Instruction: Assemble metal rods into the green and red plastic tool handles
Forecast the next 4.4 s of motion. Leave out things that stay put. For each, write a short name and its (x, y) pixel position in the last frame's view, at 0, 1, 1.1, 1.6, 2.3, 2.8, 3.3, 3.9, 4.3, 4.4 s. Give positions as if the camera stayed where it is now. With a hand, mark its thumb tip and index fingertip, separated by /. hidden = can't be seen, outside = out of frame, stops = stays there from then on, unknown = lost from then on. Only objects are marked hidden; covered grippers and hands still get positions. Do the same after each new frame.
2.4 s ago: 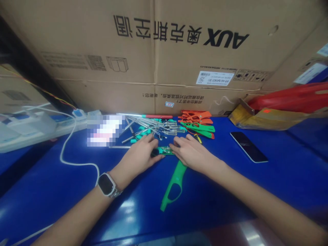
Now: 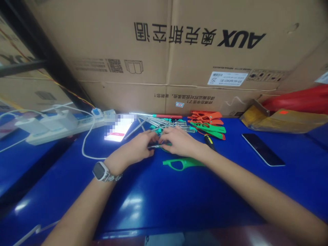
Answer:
green handle half with metal rod: (159, 146) (159, 146) (159, 146) (160, 147) (161, 147) (165, 148) (170, 149) (173, 150) stops
left hand: (152, 150)/(159, 145) (150, 147)/(157, 149) (150, 147)/(158, 149) (152, 147)/(158, 149) (152, 147)/(158, 150) (153, 148)/(158, 150) (160, 150)/(163, 152) (162, 151)/(164, 150) stops
right hand: (162, 146)/(161, 146) (164, 145)/(163, 148) (164, 145)/(162, 147) (166, 144)/(163, 145) (165, 152)/(159, 148) (167, 153)/(162, 146) (167, 154)/(165, 147) (167, 154)/(170, 147) stops

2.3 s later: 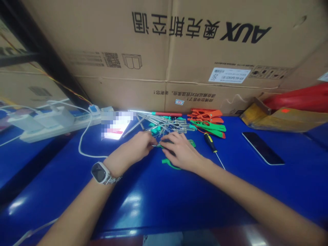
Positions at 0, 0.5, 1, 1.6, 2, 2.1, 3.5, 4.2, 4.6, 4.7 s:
green plastic handle cover half: (174, 164) (174, 164) (174, 164) (174, 164) (174, 164) (174, 164) (174, 164) (184, 163) (180, 165) (179, 165)
green handle half with metal rod: (160, 145) (164, 146) (169, 147) (172, 148) (172, 147) (172, 147) (174, 148) (178, 148) (176, 149) (179, 149)
left hand: (151, 146)/(157, 148) (151, 146)/(157, 148) (159, 148)/(162, 150) (161, 150)/(163, 148) (161, 150)/(163, 148) (161, 150)/(163, 148) (164, 150)/(163, 150) (166, 153)/(163, 149) (160, 149)/(165, 144) (156, 148)/(165, 143)
right hand: (163, 150)/(158, 146) (166, 151)/(161, 144) (165, 152)/(164, 145) (166, 152)/(169, 145) (166, 152)/(169, 144) (166, 152)/(170, 144) (166, 153)/(170, 147) (183, 173)/(180, 161) (179, 175)/(178, 164) (178, 175)/(177, 163)

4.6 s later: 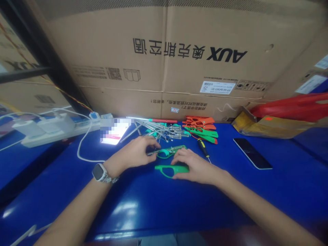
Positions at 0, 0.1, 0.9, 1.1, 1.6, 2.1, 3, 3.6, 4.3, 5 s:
green plastic handle cover half: (174, 169) (173, 169) (175, 173) (174, 169) (165, 152) (167, 152) (169, 150) (172, 149) (171, 149) (169, 148)
green handle half with metal rod: (167, 152) (170, 152) (170, 152) (170, 152) (159, 153) (162, 153) (164, 152) (168, 151) (168, 151) (166, 147)
left hand: (155, 154)/(160, 149) (152, 153)/(161, 148) (165, 182)/(166, 168) (165, 176)/(166, 164) (146, 154)/(155, 145) (147, 154)/(156, 147) (156, 154)/(157, 152) (157, 152)/(159, 152) (156, 152)/(157, 152) (162, 150)/(162, 149)
right hand: (172, 179)/(172, 168) (172, 179)/(171, 168) (174, 180)/(169, 167) (173, 175)/(168, 163) (170, 155)/(164, 150) (172, 157)/(164, 153) (171, 156)/(166, 147) (174, 153)/(170, 148) (170, 154)/(170, 149) (170, 151)/(170, 148)

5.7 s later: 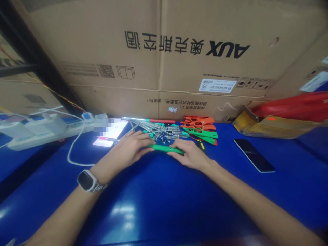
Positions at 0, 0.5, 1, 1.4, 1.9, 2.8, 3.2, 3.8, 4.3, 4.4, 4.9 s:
green plastic handle cover half: (168, 148) (167, 142) (157, 150) (129, 160) (136, 141) hidden hidden (106, 165) (107, 162) (108, 161) (110, 162)
green handle half with metal rod: (165, 149) (162, 141) (152, 143) (129, 147) (135, 132) (154, 143) (154, 144) (153, 145) (153, 144) (154, 143) (156, 144)
left hand: (154, 150)/(156, 146) (151, 136)/(142, 119) (149, 125)/(157, 133) (140, 121)/(135, 134) (139, 132)/(136, 141) (154, 147)/(149, 151) (153, 148)/(149, 152) (154, 148)/(149, 150) (153, 147)/(149, 149) (154, 147)/(149, 149) (156, 148)/(152, 149)
right hand: (169, 154)/(170, 152) (171, 148)/(174, 149) (158, 155)/(164, 160) (154, 145)/(153, 156) (137, 144)/(139, 142) (180, 126)/(179, 128) (179, 129)/(182, 132) (176, 133)/(181, 134) (176, 132)/(178, 132) (180, 126)/(182, 132) (178, 126)/(185, 138)

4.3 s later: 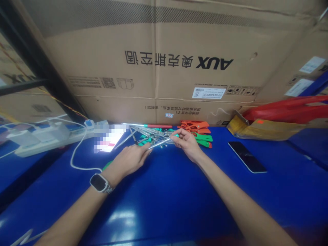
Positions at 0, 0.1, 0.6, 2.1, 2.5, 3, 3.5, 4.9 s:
left hand: (151, 150)/(147, 153) (151, 150)/(147, 152) (153, 151)/(150, 153) (154, 152)/(154, 152) (152, 151)/(148, 154) (153, 152)/(149, 155) (151, 151)/(147, 152) (150, 150)/(146, 153)
right hand: (171, 136)/(173, 136) (175, 130)/(177, 135) (173, 131)/(180, 141) (168, 137)/(159, 143) (177, 126)/(186, 139) (174, 132)/(183, 143) (176, 129)/(181, 141) (173, 134)/(179, 144)

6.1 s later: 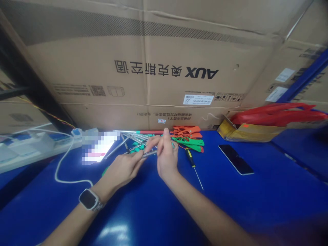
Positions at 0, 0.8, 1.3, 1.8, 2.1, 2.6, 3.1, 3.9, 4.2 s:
green plastic handle cover half: (119, 166) (142, 155) (144, 155) (146, 153) (145, 155) (144, 155) (145, 154) (143, 162) (142, 154)
small teal collar ring: (158, 148) (148, 149) (152, 148) (155, 147) (154, 150) (156, 146) (154, 145) (151, 148) (151, 150)
left hand: (144, 159)/(144, 160) (151, 158)/(146, 162) (150, 159)/(150, 141) (147, 158)/(145, 156) (148, 159)/(148, 166) (150, 155)/(148, 165) (151, 153)/(150, 163) (148, 152)/(150, 164) (149, 157)/(149, 160)
right hand: (164, 132)/(156, 157) (148, 150)/(145, 145) (140, 152)/(144, 154) (156, 141)/(157, 147) (153, 145)/(154, 150) (156, 140)/(161, 146) (155, 138)/(160, 144) (149, 137)/(155, 146) (152, 139)/(156, 151)

